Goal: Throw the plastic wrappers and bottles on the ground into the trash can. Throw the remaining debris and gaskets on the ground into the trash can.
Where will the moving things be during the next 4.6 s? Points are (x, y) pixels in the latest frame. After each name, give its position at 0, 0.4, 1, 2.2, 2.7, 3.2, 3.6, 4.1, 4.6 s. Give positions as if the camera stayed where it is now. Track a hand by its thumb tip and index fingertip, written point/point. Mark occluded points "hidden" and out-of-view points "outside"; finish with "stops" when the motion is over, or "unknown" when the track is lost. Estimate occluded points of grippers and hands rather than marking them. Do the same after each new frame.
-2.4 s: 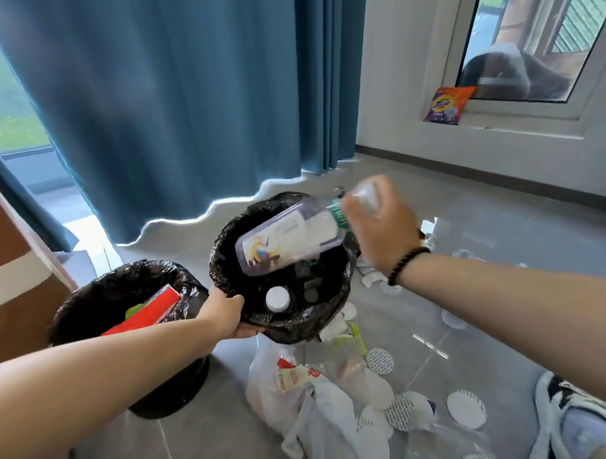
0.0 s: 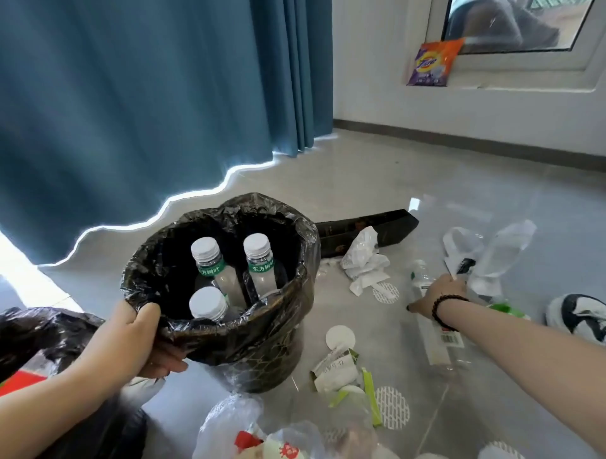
clear plastic bottle with white cap: (436, 322) (425, 349) (264, 209) (254, 323) (134, 295) stops
black trash can with gold pattern: (232, 303) (186, 340) outside outside (114, 443) (132, 387) hidden hidden hidden
white plastic bag with red-printed label: (260, 437) (260, 437) (260, 437) (260, 437) (260, 437) outside outside (308, 437) (230, 431)
left hand: (153, 316)/(171, 339) (163, 329)/(175, 346) (182, 378)/(191, 368) (164, 406)/(153, 403) unknown
right hand: (402, 308)/(444, 289) (389, 327)/(424, 308) (263, 177)/(336, 153) (258, 298)/(249, 245) (303, 262)/(313, 213) outside outside outside unknown

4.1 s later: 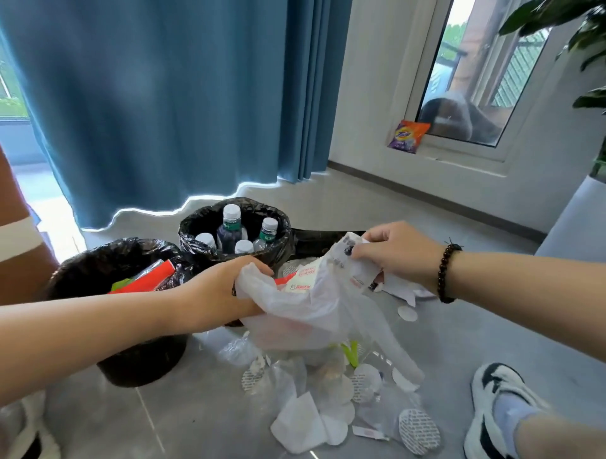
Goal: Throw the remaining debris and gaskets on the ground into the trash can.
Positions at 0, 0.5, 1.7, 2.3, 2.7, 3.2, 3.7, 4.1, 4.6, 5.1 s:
white plastic bag with red-printed label: (312, 303) (272, 310) (320, 338) (301, 333) (302, 331) (310, 298) (310, 301) (318, 284) (294, 256) (284, 274)
left hand: (272, 307)/(277, 274) (259, 289)/(263, 286) (298, 299)/(308, 290) (281, 304)/(295, 283) (286, 305)/(301, 288) (291, 287)/(290, 264) (300, 279)/(295, 262) (296, 250)/(324, 285) (288, 267)/(280, 252) (281, 288)/(272, 278)
right hand: (349, 251)/(354, 261) (302, 330)/(303, 267) (345, 269)/(331, 272) (324, 309)/(309, 271) (319, 302)/(311, 271) (331, 299)/(316, 251) (321, 290)/(311, 275) (331, 279)/(319, 259) (330, 282)/(338, 223) (292, 302)/(293, 243)

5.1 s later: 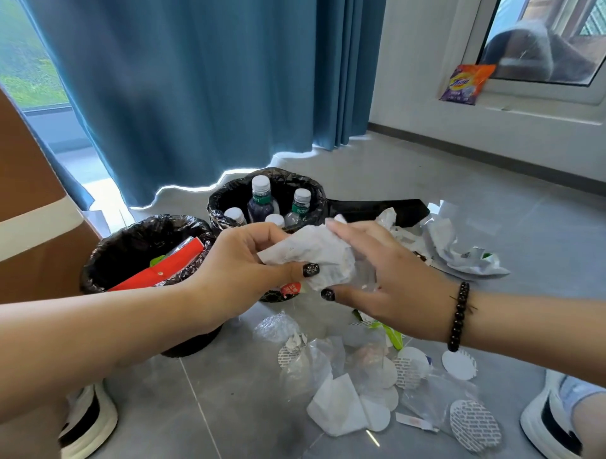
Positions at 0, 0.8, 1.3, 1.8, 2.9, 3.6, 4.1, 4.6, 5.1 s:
white plastic bag with red-printed label: (312, 256) (313, 286) (158, 214) (164, 248) (137, 263) stops
white paper tissue: (336, 406) (336, 406) (336, 406) (336, 406) (346, 409) (355, 375) (296, 336) (230, 293) (156, 244)
bunch of round white printed gaskets: (474, 425) (474, 425) (474, 425) (474, 425) (474, 425) (456, 430) (423, 395) (381, 350) (326, 291)
left hand: (309, 273)/(298, 260) (303, 288)/(308, 265) (125, 207)/(132, 197) (170, 282)/(162, 278) (324, 402)/(362, 370) (340, 376)/(338, 356) unknown
right hand: (324, 289)/(323, 217) (328, 319)/(321, 298) (347, 350)/(334, 325) (381, 356)/(363, 342) (441, 387)/(429, 387) (467, 440)/(434, 400) unknown

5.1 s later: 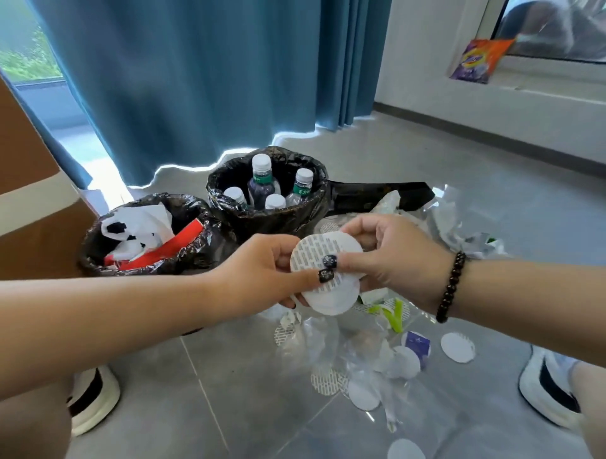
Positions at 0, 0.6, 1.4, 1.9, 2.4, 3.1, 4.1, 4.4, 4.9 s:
bunch of round white printed gaskets: (327, 273) (325, 273) (132, 198) (154, 223) stops
clear plastic wrapper: (412, 402) (412, 402) (412, 402) (412, 402) hidden hidden (429, 411) (402, 362) (362, 327)
round white gasket: (406, 450) (406, 450) (406, 450) (406, 450) (406, 450) (406, 450) (426, 352) (428, 320) (394, 331)
left hand: (322, 275)/(325, 265) (282, 274)/(293, 266) (128, 194)/(131, 203) (156, 243)/(145, 216) (309, 432)/(326, 411) (373, 400)/(357, 372) (363, 389)/(367, 387) (381, 351)/(367, 346) (354, 330)/(355, 325)
right hand: (328, 263)/(330, 245) (348, 267)/(351, 256) (351, 369)/(341, 375) (376, 389)/(364, 400) (415, 435)/(390, 418) (411, 446)/(390, 424) (412, 367)/(423, 373) (400, 332)/(408, 321) (380, 336)/(383, 330)

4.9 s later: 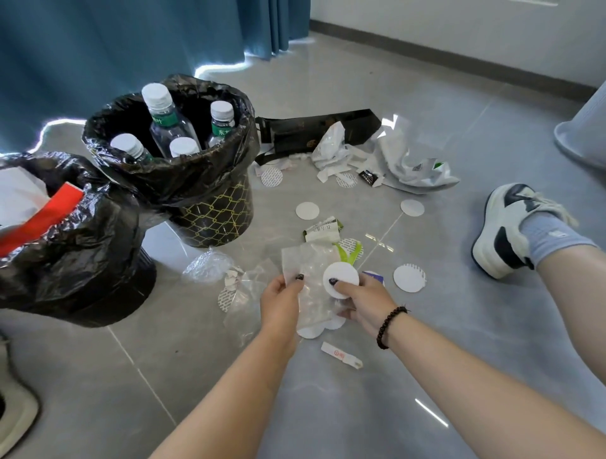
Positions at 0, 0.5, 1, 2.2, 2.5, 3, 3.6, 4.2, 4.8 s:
clear plastic wrapper: (311, 279) (317, 285) (302, 287) (313, 300) (289, 263) (295, 284) (269, 260) (91, 205) (17, 184)
round white gasket: (409, 277) (409, 277) (409, 277) (367, 252) (312, 268) (299, 270) (282, 269) (109, 238) outside
left hand: (304, 283)/(305, 278) (301, 275)/(317, 280) (310, 295)/(300, 292) (296, 301)/(298, 292) (289, 281)/(301, 278) (275, 284)/(283, 275) (260, 263)/(261, 253) (109, 228)/(113, 221) outside
right hand: (332, 284)/(335, 277) (337, 273)/(326, 255) (319, 305)/(320, 283) (368, 256)/(372, 252) (316, 269)/(320, 267) (322, 268)/(307, 264) (327, 257)/(305, 253) (265, 270)/(243, 274) (267, 285)/(247, 289)

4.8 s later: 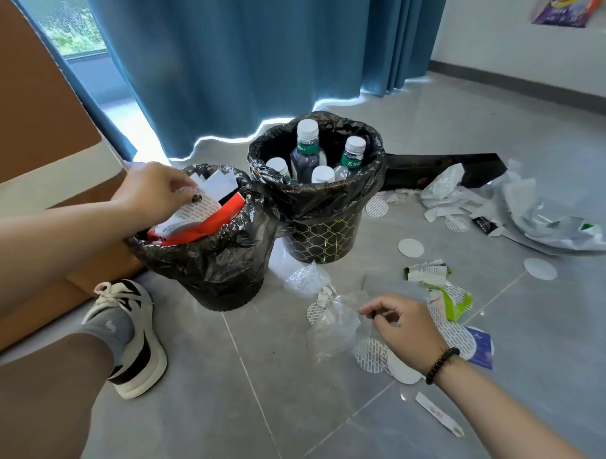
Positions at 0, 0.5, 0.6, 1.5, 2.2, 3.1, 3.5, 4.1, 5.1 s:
clear plastic wrapper: (213, 189) (211, 208) stops
round white gasket: (457, 341) (457, 341) (457, 341) (457, 341) (412, 354) (419, 289) (412, 297) (401, 306) (398, 305)
round white gasket: (192, 212) (201, 229) stops
round white gasket: (404, 369) (404, 369) (404, 369) (402, 361) (431, 342) (447, 300) (441, 306) (433, 305) (426, 290)
round gasket with printed text: (371, 356) (371, 356) (371, 356) (371, 354) (380, 343) (372, 305) (369, 297) (388, 308) (384, 306)
left hand: (193, 189)/(193, 182) (206, 182)/(208, 181) (218, 178)/(225, 177) (370, 363)/(373, 339) (377, 344)/(380, 337) (373, 299)/(365, 296) (392, 300)/(382, 290) (386, 301)/(394, 300) (379, 304)/(387, 292)
right hand: (376, 315)/(360, 315) (386, 306)/(370, 305) (388, 307)/(372, 306) (400, 379)/(407, 344) (422, 349)/(423, 339) (433, 299)/(434, 294) (428, 306)/(429, 301) (420, 305)/(420, 298) (434, 298)/(419, 283)

